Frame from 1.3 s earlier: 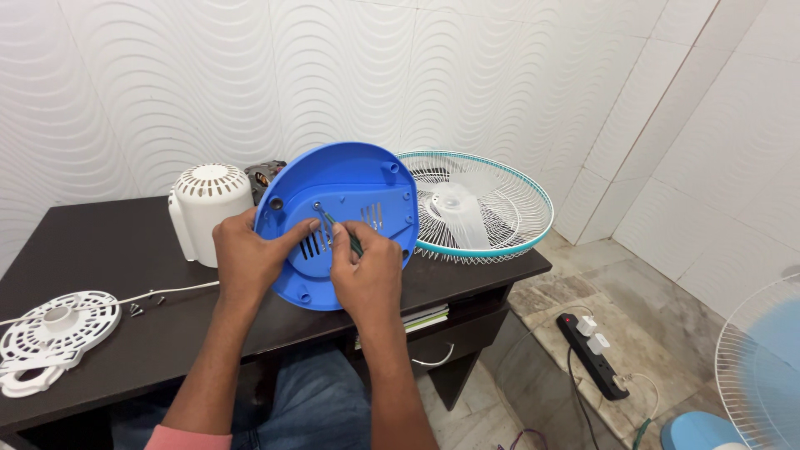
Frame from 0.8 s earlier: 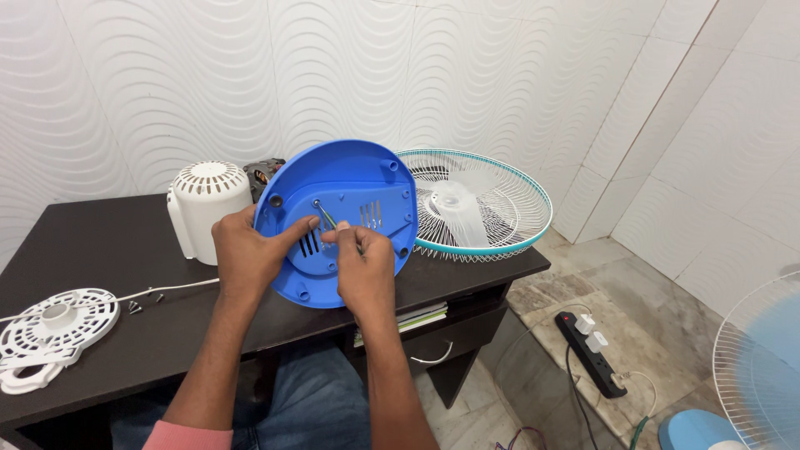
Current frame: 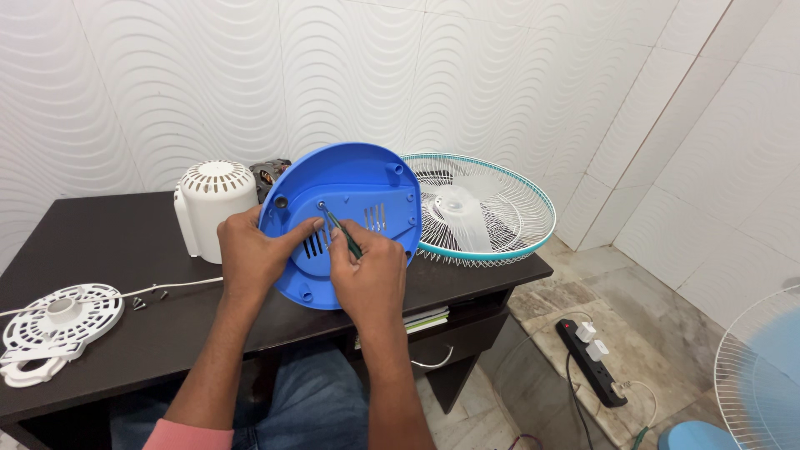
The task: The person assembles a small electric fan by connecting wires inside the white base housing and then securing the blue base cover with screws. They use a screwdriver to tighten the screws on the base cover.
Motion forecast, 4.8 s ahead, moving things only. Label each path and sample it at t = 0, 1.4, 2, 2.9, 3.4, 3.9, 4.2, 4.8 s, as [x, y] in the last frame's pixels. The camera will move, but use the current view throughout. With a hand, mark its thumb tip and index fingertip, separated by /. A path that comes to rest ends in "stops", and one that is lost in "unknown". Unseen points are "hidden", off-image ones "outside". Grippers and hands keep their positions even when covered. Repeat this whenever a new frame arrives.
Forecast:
green-handled screwdriver: [344, 233] [339, 223] [341, 219] [343, 217] [342, 217] [337, 217] stops
right hand: [335, 230]/[334, 225] [350, 241]/[358, 239] [343, 216]/[340, 237] [345, 224]/[348, 220] [343, 225]/[347, 220] [345, 234]/[350, 225] [339, 216]/[354, 231] [340, 232]/[344, 218]

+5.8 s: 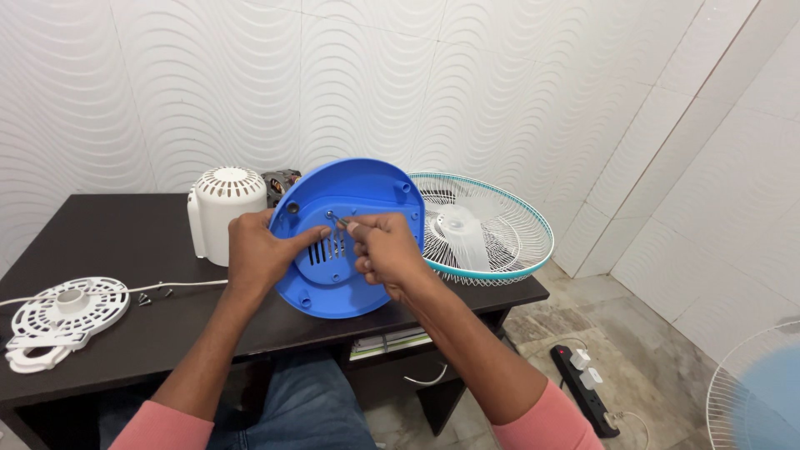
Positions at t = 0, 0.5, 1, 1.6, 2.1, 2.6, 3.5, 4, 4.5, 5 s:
right hand: [351, 228]/[340, 226] [353, 233]/[362, 219] [347, 237]/[349, 222] [346, 239]/[346, 222] [358, 249]/[351, 221] [348, 228]/[346, 239] [362, 249]/[358, 235] [352, 221]/[346, 237] [354, 247]/[358, 234] [355, 244]/[356, 229]

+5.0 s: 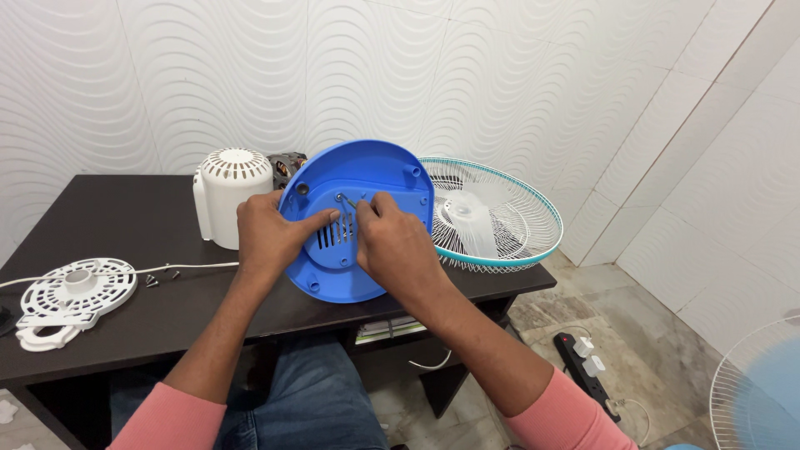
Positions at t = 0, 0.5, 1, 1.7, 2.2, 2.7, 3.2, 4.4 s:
right hand: [364, 230]/[365, 214] [361, 229]/[365, 217] [365, 231]/[364, 217] [356, 217]/[341, 226] [359, 222]/[364, 213] [363, 223]/[370, 222] [358, 203]/[367, 207] [358, 205]/[357, 221]

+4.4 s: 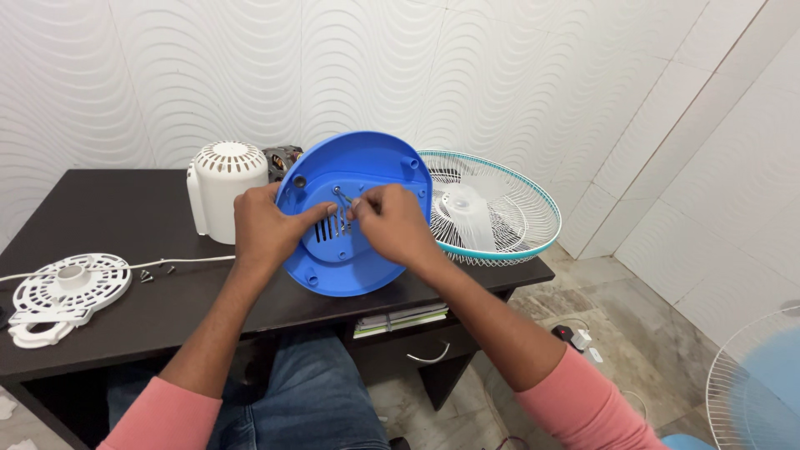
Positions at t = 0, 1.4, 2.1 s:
right hand: [354, 199]/[353, 215] [346, 203]/[346, 223] [358, 220]/[351, 199]

